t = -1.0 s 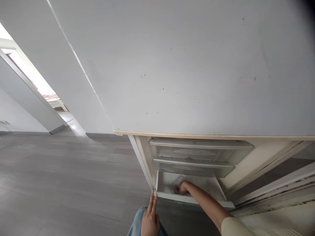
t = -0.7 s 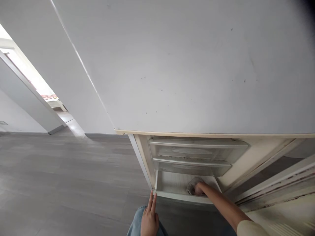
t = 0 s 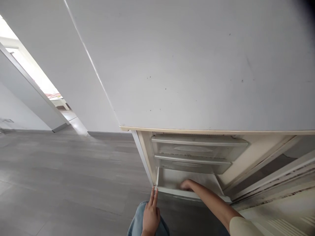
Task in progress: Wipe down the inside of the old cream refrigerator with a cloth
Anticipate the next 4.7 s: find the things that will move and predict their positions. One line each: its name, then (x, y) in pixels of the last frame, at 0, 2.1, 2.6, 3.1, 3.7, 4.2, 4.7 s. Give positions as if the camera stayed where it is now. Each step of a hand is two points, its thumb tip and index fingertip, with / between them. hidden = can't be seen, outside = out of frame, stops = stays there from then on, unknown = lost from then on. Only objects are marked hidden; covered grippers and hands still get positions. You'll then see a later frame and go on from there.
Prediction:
white cleaning cloth: hidden (178, 185) (209, 184) (194, 188) (177, 192) (166, 197) (197, 205)
left hand: (154, 210)/(156, 189) (153, 209)/(155, 189) (154, 207)/(156, 189) (154, 204)/(156, 188) (154, 207)/(155, 188) (154, 205)/(153, 188) (154, 203)/(153, 187)

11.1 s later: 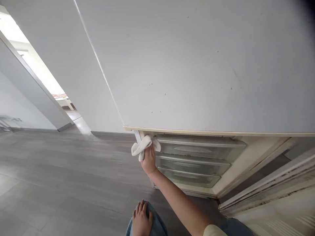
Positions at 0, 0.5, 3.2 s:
white cleaning cloth: (144, 146) (153, 169) (243, 157)
left hand: (148, 212)/(147, 203) (149, 213)/(148, 203) (151, 201)/(150, 196)
right hand: (142, 152)/(145, 142) (156, 175)/(150, 165) (241, 170)/(240, 155)

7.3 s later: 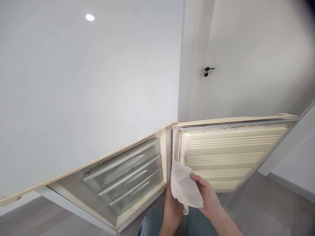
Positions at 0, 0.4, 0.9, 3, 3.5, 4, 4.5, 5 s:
white cleaning cloth: (185, 186) (186, 196) (186, 206) (281, 109) (253, 109) outside (223, 134) (189, 144)
cream ribbed freezer door: (227, 155) (227, 155) (227, 155) (215, 162) (219, 162) (219, 162) (222, 160) (222, 158)
left hand: (185, 201)/(173, 180) (166, 184)/(170, 178) (170, 187)/(175, 179) unknown
right hand: (190, 174)/(186, 174) (203, 186)/(195, 180) (198, 207)/(189, 202) (284, 113)/(284, 119) (267, 110)/(256, 112) outside (206, 145)/(216, 135) (188, 155)/(183, 145)

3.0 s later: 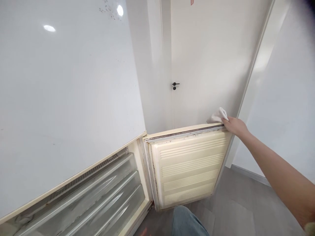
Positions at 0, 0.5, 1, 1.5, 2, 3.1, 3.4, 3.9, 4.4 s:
white cleaning cloth: (220, 116) (201, 118) (278, 138) (185, 141) (161, 155) (195, 139) (163, 150) (201, 147) (231, 148)
right hand: (222, 119)/(223, 123) (208, 118)/(203, 120) (264, 142)/(261, 138) (174, 154)/(179, 143) (161, 167)/(155, 156) (183, 151)/(187, 140) (159, 164)/(156, 152) (187, 157)/(193, 147) (231, 152)/(232, 145)

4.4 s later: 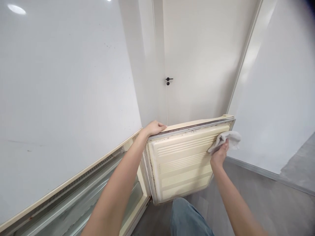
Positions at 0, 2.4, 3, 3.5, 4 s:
white cleaning cloth: (225, 141) (190, 161) (158, 150) (180, 142) (219, 130)
right hand: (225, 145)/(225, 138) (184, 160)/(194, 154) (151, 158)/(149, 149) (173, 148)/(174, 139) (217, 132)/(224, 124)

